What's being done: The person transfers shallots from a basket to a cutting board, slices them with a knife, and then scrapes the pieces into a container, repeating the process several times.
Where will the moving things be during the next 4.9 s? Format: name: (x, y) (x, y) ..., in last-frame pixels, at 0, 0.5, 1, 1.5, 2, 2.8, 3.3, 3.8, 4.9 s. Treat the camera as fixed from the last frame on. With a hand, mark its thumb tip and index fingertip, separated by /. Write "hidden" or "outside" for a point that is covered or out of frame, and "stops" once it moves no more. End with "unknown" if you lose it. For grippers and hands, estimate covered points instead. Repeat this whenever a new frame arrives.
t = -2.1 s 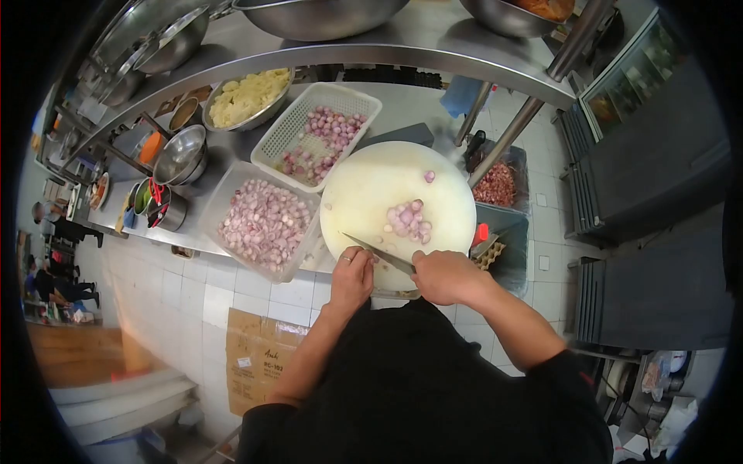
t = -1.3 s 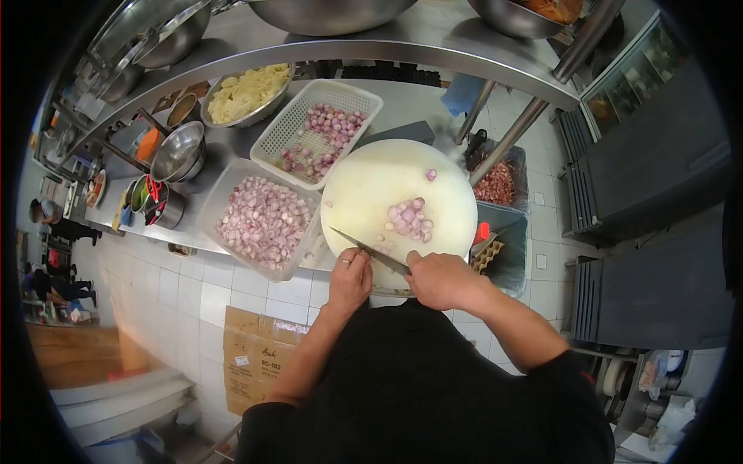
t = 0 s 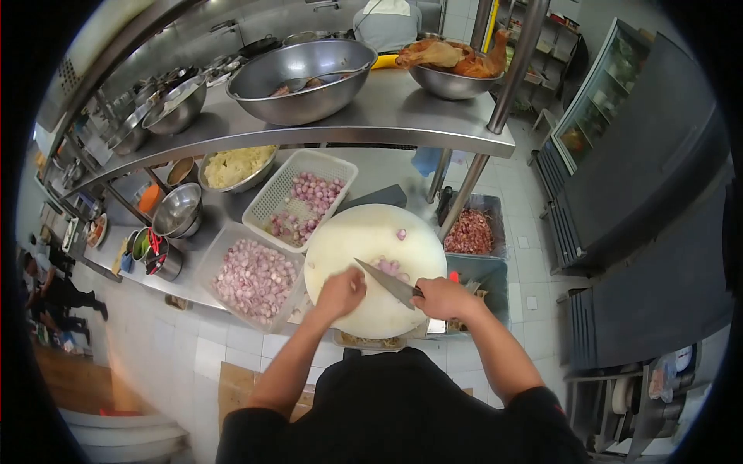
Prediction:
broad pointed kitchen knife: (397, 288) (375, 302) (380, 300) (377, 306) (373, 307) (388, 294) (380, 308) stops
left hand: (363, 288)/(360, 280) (356, 305)/(358, 301) (360, 301)/(359, 296) (362, 310)/(361, 307) (360, 312)/(362, 308) (369, 312)/(363, 300) (371, 310)/(370, 307) (369, 315)/(367, 311) (361, 316)/(365, 310)
right hand: (414, 300)/(423, 295) (397, 315)/(405, 307) (402, 309)/(409, 301) (399, 322)/(409, 312) (398, 326)/(409, 317) (407, 313)/(420, 303) (404, 326)/(416, 313) (403, 327)/(415, 317) (397, 326)/(411, 319)

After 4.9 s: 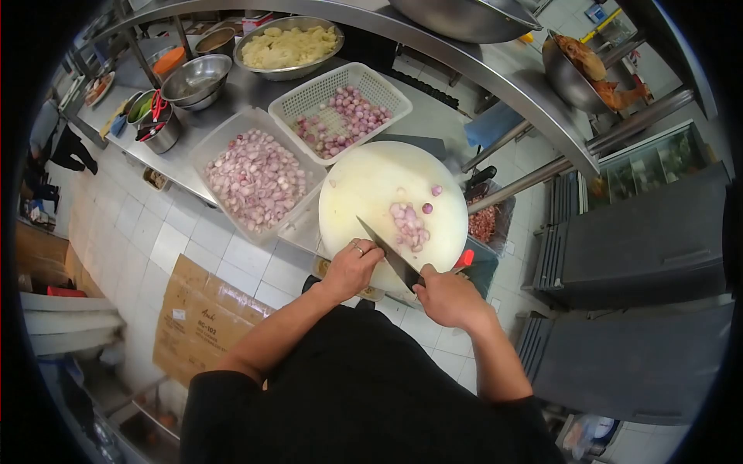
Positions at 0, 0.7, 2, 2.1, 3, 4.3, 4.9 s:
broad pointed kitchen knife: (399, 263) (399, 262) (394, 259) (408, 239) (401, 247) (403, 256) (406, 260)
peeled purple shallot: (427, 208) (427, 208) (427, 208) (427, 208) (371, 243) (378, 249) (378, 251)
left hand: (373, 260)/(380, 255) (371, 259)/(375, 255) (374, 261)/(380, 258) (380, 250)/(383, 247) (373, 247)/(372, 241) (376, 253)/(379, 249) (374, 253)/(378, 248)
right hand: (417, 287)/(430, 283) (416, 284)/(428, 280) (412, 278)/(423, 278) (422, 264)/(431, 264) (418, 272)/(428, 268) (428, 285)/(427, 276) (427, 279)/(430, 272)

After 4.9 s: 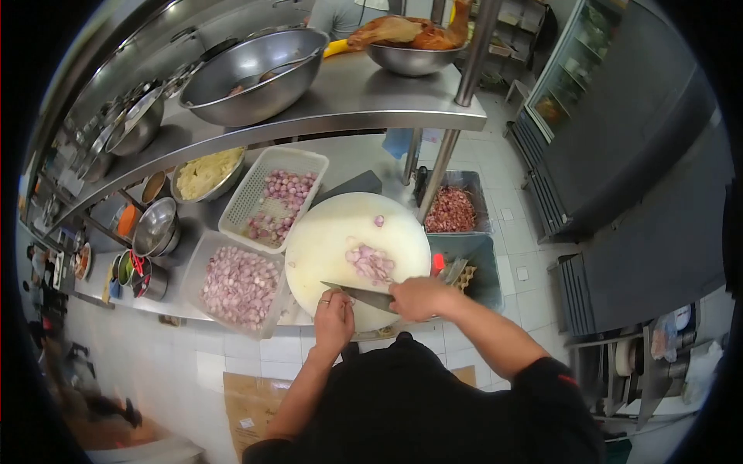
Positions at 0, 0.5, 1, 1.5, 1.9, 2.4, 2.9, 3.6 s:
broad pointed kitchen knife: (371, 298) (369, 283) (370, 290) (368, 296) (364, 306) stops
right hand: (397, 305)/(400, 296) (404, 313)/(400, 301) (394, 325)/(388, 319) (404, 322)/(397, 315) (385, 319)/(395, 309) stops

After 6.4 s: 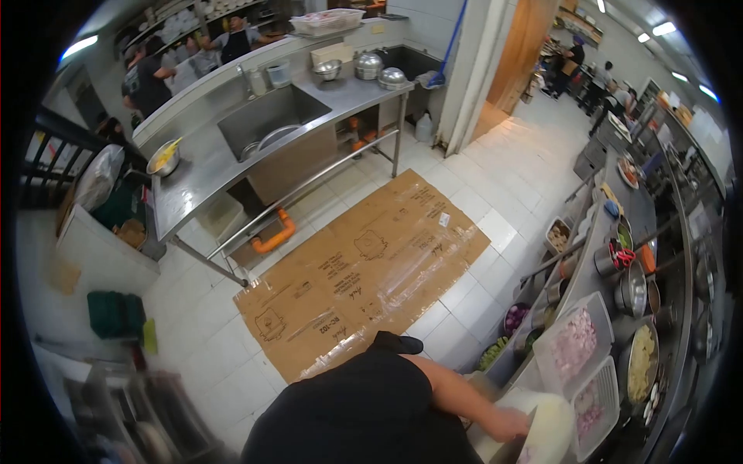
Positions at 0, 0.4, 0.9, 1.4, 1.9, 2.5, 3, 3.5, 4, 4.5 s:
broad pointed kitchen knife: (525, 435) (516, 457) (512, 451) (516, 449) (520, 461) (515, 452) stops
right hand: (503, 463)/(505, 463) outside outside outside outside outside stops

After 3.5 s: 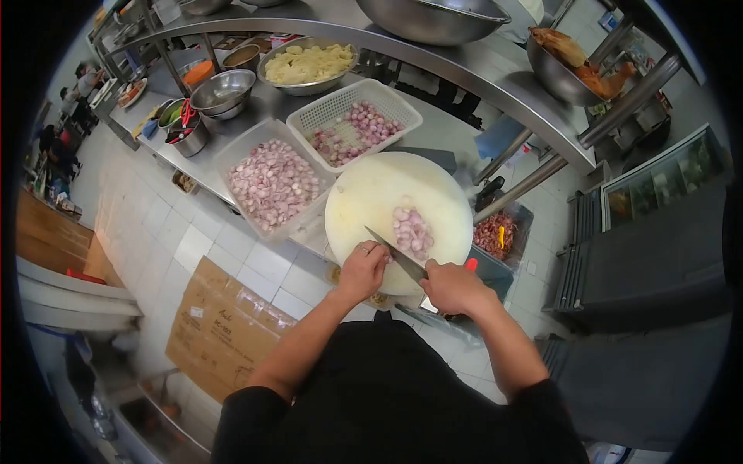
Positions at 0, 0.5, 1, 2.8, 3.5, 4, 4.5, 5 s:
broad pointed kitchen knife: (406, 263) (403, 264) (405, 260) hidden (451, 226) (443, 231) (447, 250) (389, 228)
pile of sliced shallots: (412, 232) (412, 232) (412, 232) (412, 232) (412, 232) (412, 232) (406, 247) (392, 227)
left hand: (382, 259)/(386, 255) (381, 260)/(385, 256) (380, 261)/(383, 258) (433, 276)/(426, 257) (413, 281)/(369, 229) (405, 238)/(375, 186) (404, 278)/(402, 213) (400, 230)/(397, 210)
right hand: (423, 282)/(436, 278) (422, 283)/(434, 278) (421, 278)/(433, 273) (429, 284)/(434, 268) (466, 254)/(472, 242) (454, 260)/(460, 248) (455, 280)/(455, 282) (388, 257)/(385, 261)

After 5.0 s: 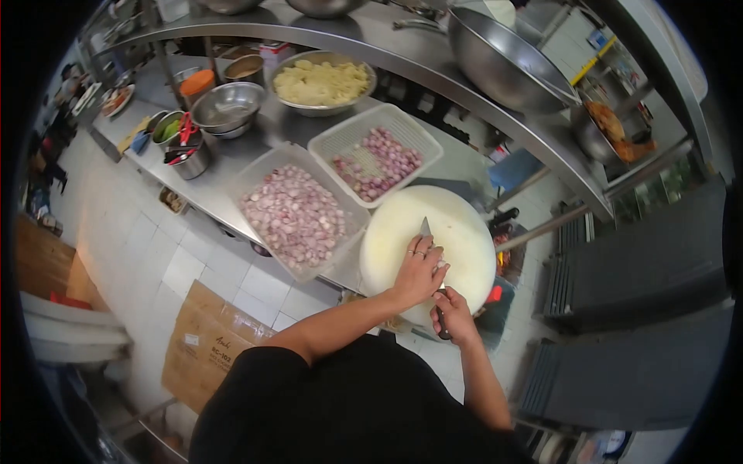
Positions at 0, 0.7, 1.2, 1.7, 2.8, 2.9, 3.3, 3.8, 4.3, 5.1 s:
broad pointed kitchen knife: (433, 267) (382, 258) (445, 276) (447, 272) (453, 276) (454, 278) (455, 276) (452, 275) (450, 273) (467, 267)
pile of sliced shallots: (438, 267) (297, 218) hidden hidden hidden hidden hidden hidden hidden hidden
handful of peeled shallots: hidden hidden hidden hidden hidden hidden hidden (363, 168) (423, 227) (425, 244)
left hand: (444, 268)/(440, 250) (330, 217)/(311, 204) (337, 191)/(331, 163) (404, 159)/(395, 143) (396, 187)/(399, 173) (386, 195)/(389, 180) (390, 191)/(387, 183) (370, 166)/(375, 159) (423, 236)/(425, 226) (439, 265)/(443, 242)
right hand: (434, 295)/(431, 297) (396, 279)/(392, 282) (451, 300)/(446, 304) (449, 297)/(442, 301) (451, 298)/(443, 301) (452, 299)/(444, 301) (453, 299)/(445, 302) (454, 296)/(444, 297) (457, 299)/(450, 299) (472, 284)/(470, 284)

